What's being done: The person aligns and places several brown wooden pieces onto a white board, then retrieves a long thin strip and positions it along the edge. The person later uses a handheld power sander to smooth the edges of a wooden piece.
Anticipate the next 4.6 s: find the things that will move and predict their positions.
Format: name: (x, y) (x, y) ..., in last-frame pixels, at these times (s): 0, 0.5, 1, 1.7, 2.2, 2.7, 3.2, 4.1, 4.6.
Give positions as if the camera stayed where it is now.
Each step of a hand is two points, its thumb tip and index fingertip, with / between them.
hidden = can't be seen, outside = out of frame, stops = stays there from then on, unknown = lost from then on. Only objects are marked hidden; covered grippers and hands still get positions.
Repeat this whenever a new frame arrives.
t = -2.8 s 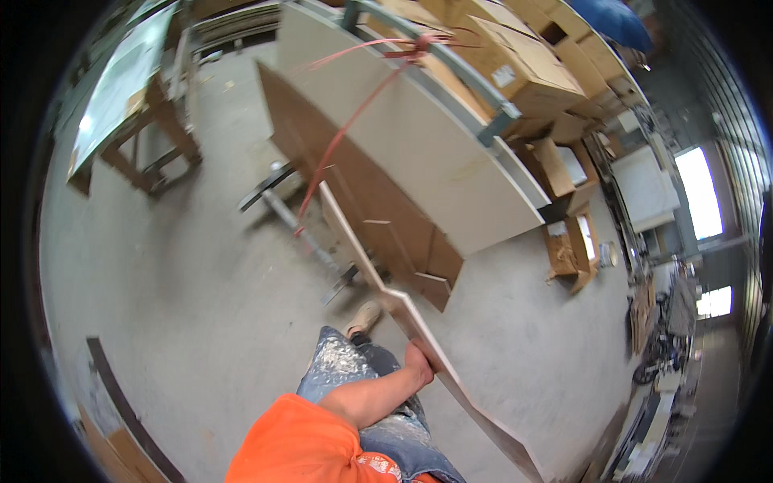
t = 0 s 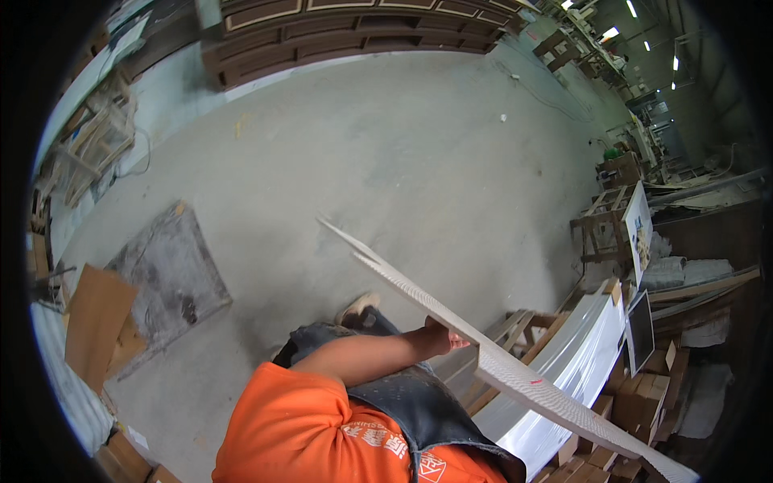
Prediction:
brown stair-step cut panel: (495, 360) (559, 248) (590, 182) (618, 117) (620, 106) (618, 97) (615, 89) (619, 79) (621, 83)
left hand: (448, 308)/(457, 316) (527, 204)/(533, 214) (563, 144)/(569, 144) (568, 100)/(574, 102) (578, 92)/(582, 94) (583, 83)/(587, 85) (590, 69)/(591, 71) (613, 65)/(612, 67) (618, 73)/(617, 76)

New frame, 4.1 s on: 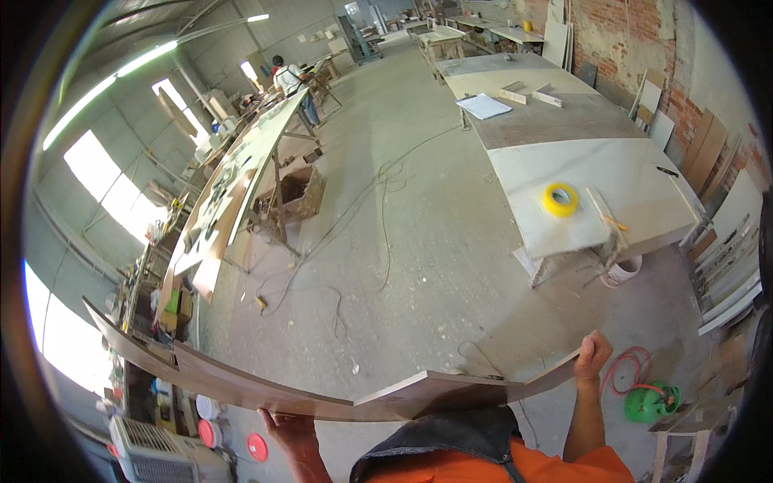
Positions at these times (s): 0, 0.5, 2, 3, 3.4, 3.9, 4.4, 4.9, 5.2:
brown stair-step cut panel: (362, 409) (352, 208) (430, 75) (446, 72) (451, 71) (455, 78) (459, 84) (461, 83) (463, 115)
left hand: (257, 406)/(277, 391) (294, 198)/(310, 198) (420, 70)/(426, 74) (453, 63)/(454, 69) (456, 63)/(457, 68) (460, 65)/(462, 71) (464, 69)/(463, 75) (465, 65)/(460, 67) (488, 56)/(492, 56)
right hand: (588, 341)/(591, 352) (527, 235)/(529, 249) (463, 101)/(458, 109) (436, 94)/(430, 101) (438, 95)/(432, 101) (385, 113)/(376, 119) (405, 114)/(403, 124) (409, 116)/(405, 127) (401, 109)/(396, 119)

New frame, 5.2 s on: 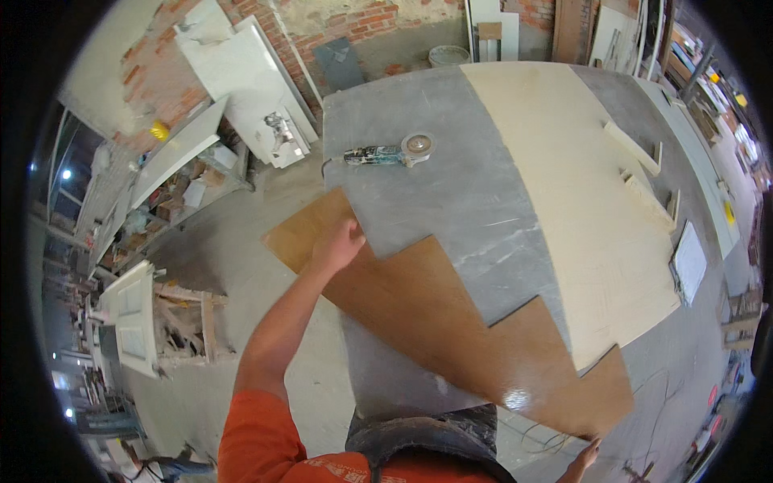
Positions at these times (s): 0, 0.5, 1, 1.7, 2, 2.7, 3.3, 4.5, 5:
brown stair-step cut panel: (459, 341) (496, 262) (496, 262) (496, 262) (496, 262) (496, 262) (472, 246) (463, 244) (452, 255)
teal corded angle grinder: (390, 153) (410, 157) (259, 184) (375, 453) outside outside (543, 471) (549, 471) (569, 467)
left hand: (363, 240)/(353, 227) (393, 160)/(398, 146) (263, 202)/(256, 187) (355, 464)/(364, 448) outside (550, 430)/(564, 408) (629, 396)/(633, 373) (628, 399)/(631, 378) (631, 381)/(623, 368)
right hand: (599, 438)/(593, 442) outside outside outside/(443, 467) outside outside/(533, 469) (559, 467)/(561, 445) (564, 469)/(567, 444) (584, 459)/(586, 441)

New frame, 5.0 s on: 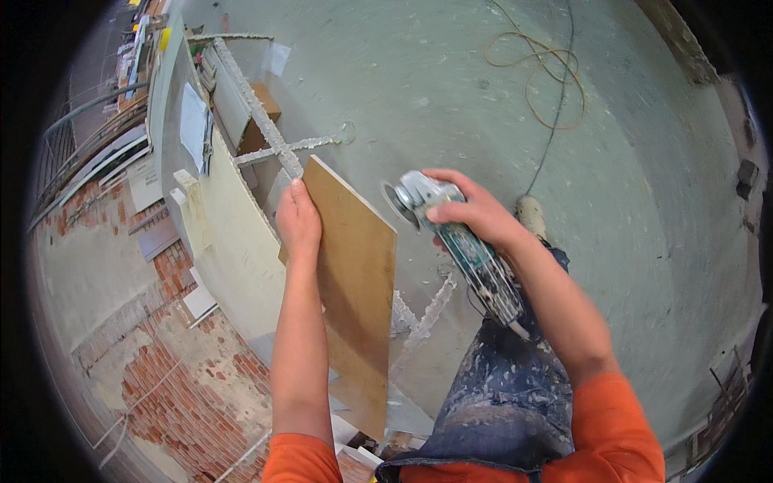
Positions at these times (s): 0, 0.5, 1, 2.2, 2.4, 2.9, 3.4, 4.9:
brown stair-step cut panel: (356, 308) (378, 315) (370, 311) (377, 310) (373, 312) (370, 315) (376, 308) (399, 313)
teal corded angle grinder: (459, 238) (410, 185) (442, 211) (432, 202) (462, 231) (427, 198) (421, 197) (302, 78)
left hand: (299, 181)/(305, 186) (303, 184)/(314, 195) (297, 180)/(312, 192) (298, 182)/(312, 195) (297, 183)/(310, 193) (297, 185)/(310, 199) (297, 183)/(309, 198) (447, 430)/(449, 428)
right hand: (432, 213)/(424, 180) (367, 168)/(361, 140) (418, 216)/(398, 169) (406, 207)/(388, 162) (444, 241)/(424, 189) (396, 159)/(388, 161) (386, 168)/(374, 167) (303, 58)/(311, 93)

